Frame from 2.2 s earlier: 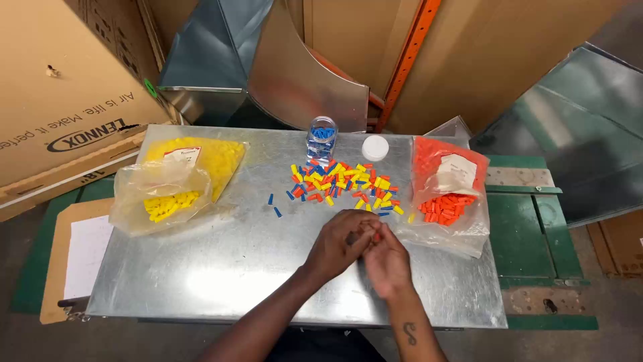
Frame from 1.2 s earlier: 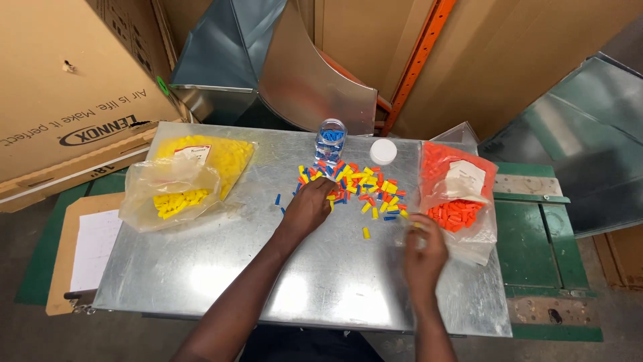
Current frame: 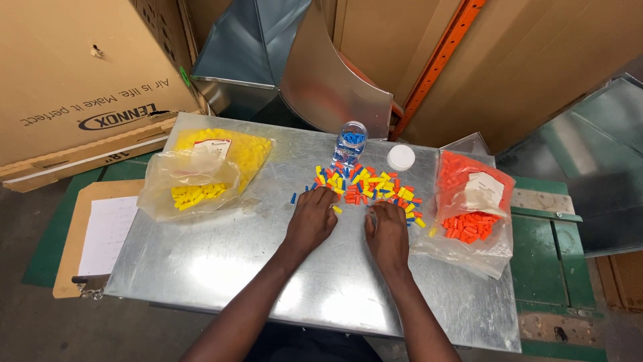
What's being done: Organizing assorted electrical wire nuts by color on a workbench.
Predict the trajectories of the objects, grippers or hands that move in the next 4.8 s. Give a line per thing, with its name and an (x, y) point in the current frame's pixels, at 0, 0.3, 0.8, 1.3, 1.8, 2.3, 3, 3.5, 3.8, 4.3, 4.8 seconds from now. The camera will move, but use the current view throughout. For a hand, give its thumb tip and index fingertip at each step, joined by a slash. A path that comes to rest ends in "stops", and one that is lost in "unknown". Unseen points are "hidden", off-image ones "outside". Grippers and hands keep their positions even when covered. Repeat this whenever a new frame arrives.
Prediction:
handful of orange wire nuts: (353, 196) (353, 196) (350, 200) (352, 222) (350, 232) (378, 249) (430, 236) (469, 226) hidden hidden hidden
a few orange wire nuts: hidden hidden hidden (343, 214) (346, 219) (345, 220) (346, 221) (350, 221) (392, 237) (455, 262) (477, 226)
left hand: (332, 211)/(337, 202) (332, 208)/(336, 190) (338, 204)/(345, 191) (337, 214)/(343, 197) (342, 217)/(345, 217) (341, 220)/(346, 217) (341, 220)/(346, 217) (347, 220)/(351, 218) (393, 241)/(398, 236) (405, 251)/(414, 245) (346, 208)/(354, 198)
right hand: (370, 216)/(370, 210) (352, 207)/(359, 192) (349, 206)/(348, 189) (352, 225)/(348, 217) (354, 241)/(349, 237) (375, 255)/(373, 243) (359, 255)/(352, 247) (467, 231)/(474, 216) (479, 250)/(493, 235) (455, 251)/(456, 233) (479, 231)/(498, 214)

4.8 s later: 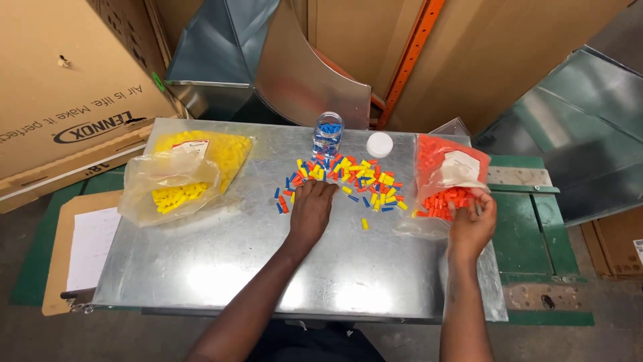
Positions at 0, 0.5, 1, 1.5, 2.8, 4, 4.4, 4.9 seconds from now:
handful of yellow wire nuts: hidden hidden hidden hidden (395, 249) (369, 251) (354, 251) (336, 248)
left hand: (330, 198)/(337, 188) (333, 210)/(333, 199) (326, 216)/(327, 211) (363, 225)/(361, 218) (372, 212)/(381, 201) (345, 206)/(348, 196) (313, 209)/(321, 201) (329, 237)/(336, 228)
right hand: (460, 209)/(476, 190) (364, 196)/(367, 184) (366, 222)/(370, 215) (413, 223)/(394, 217) (404, 235)/(390, 230) (375, 234)/(365, 230) (363, 234)/(351, 232) (347, 228)/(341, 227)

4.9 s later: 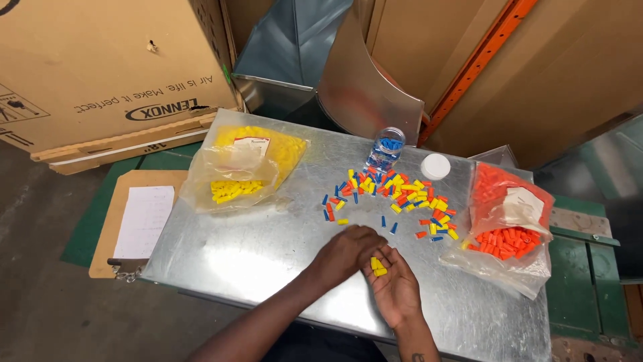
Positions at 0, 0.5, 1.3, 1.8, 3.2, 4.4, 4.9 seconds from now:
handful of yellow wire nuts: (378, 266) (302, 244) (242, 191) hidden hidden hidden hidden
handful of yellow wire nuts: hidden hidden hidden hidden (386, 256) (312, 238) (247, 192)
left hand: (376, 256)/(385, 249) (256, 213)/(256, 197) (239, 209)/(242, 202) (290, 227)/(297, 221) (368, 199)/(375, 185) (268, 226)/(268, 213) (234, 218)/(227, 205)
right hand: (393, 249)/(386, 246) (313, 225)/(298, 225) (258, 196)/(263, 184) (341, 242)/(341, 221) (397, 246)/(381, 238) (316, 221)/(303, 219) (266, 170)/(254, 175)

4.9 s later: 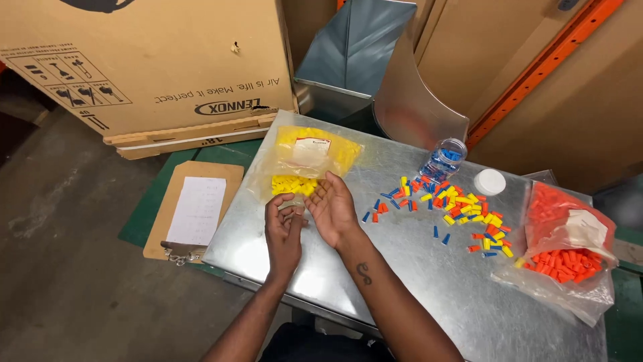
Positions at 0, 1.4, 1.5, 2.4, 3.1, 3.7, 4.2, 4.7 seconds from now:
handful of orange wire nuts: hidden (379, 234) (395, 239) (428, 260) (434, 255) (432, 256) (426, 252) (439, 256)
left hand: (297, 210)/(291, 198) (380, 212)/(389, 205) (379, 214)/(390, 206) (404, 206)/(409, 197) (419, 208)/(419, 203) (402, 196)/(404, 185) (404, 197)/(409, 190) (464, 257)/(467, 244)
right hand: (329, 168)/(314, 172) (380, 239)/(378, 231) (398, 238)/(393, 229) (444, 252)/(423, 243) (451, 249)/(433, 240) (449, 249)/(431, 240) (444, 243)/(425, 237) (460, 250)/(450, 248)

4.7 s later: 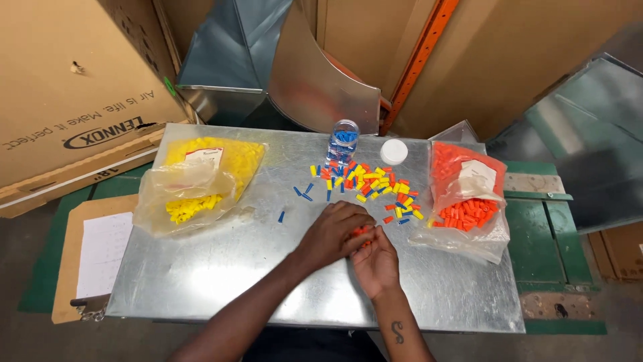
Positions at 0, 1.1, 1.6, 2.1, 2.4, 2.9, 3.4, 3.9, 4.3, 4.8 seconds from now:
handful of orange wire nuts: (363, 236) (464, 212) hidden hidden hidden hidden hidden hidden hidden hidden
a few orange wire nuts: hidden hidden (400, 231) (469, 216) (466, 214) hidden hidden hidden hidden hidden
a few yellow wire nuts: hidden hidden hidden hidden (398, 220) (384, 223) (357, 228) (256, 231) (185, 211) hidden
a few yellow wire nuts: hidden hidden hidden hidden hidden (409, 211) (410, 209) (278, 242) (205, 210) hidden
left hand: (371, 237)/(373, 224) (388, 216)/(391, 209) (398, 237)/(399, 231) (397, 223)/(406, 215) (394, 222)/(402, 217) (384, 227)/(392, 220) (360, 233)/(367, 224) (258, 235)/(260, 227) (183, 219)/(182, 203) (266, 236)/(270, 223)
right hand: (381, 226)/(371, 227) (478, 231)/(476, 216) (427, 242)/(410, 226) (463, 229)/(470, 202) (465, 225)/(481, 202) (419, 226)/(415, 214) (415, 216)/(414, 208) (279, 247)/(278, 236) (211, 213)/(217, 201) (330, 219)/(329, 208)

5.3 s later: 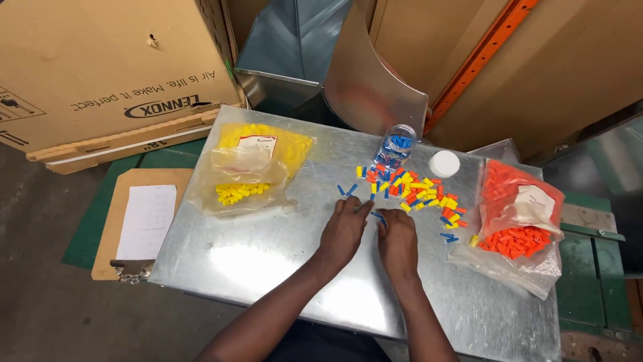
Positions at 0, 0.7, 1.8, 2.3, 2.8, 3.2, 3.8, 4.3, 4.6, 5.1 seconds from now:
a few blue wire nuts: (380, 217) (380, 220) (424, 169) (420, 146) hidden hidden hidden hidden hidden hidden
pair of blue wire nuts: (449, 238) (449, 238) (449, 238) (449, 238) (449, 238) (438, 236) (405, 227) (418, 131) hidden hidden
a few blue wire nuts: (347, 191) (347, 191) (347, 191) (347, 191) (347, 191) (354, 192) (358, 212) (355, 222) hidden hidden
left hand: (363, 221)/(371, 205) (360, 214)/(367, 207) (365, 223)/(370, 221) (396, 161)/(395, 157) (370, 141)/(372, 133) (354, 206)/(360, 195) (349, 211)/(353, 213) (351, 219)/(355, 224) (350, 225)/(354, 224) (347, 205)/(354, 205)
right hand: (381, 223)/(378, 211) (389, 224)/(383, 218) (425, 174)/(433, 167) (438, 150)/(436, 135) (469, 221)/(480, 208) (441, 245)/(436, 234) (407, 231)/(405, 225) (425, 129)/(422, 117) (429, 198)/(424, 190) (393, 229)/(386, 222)

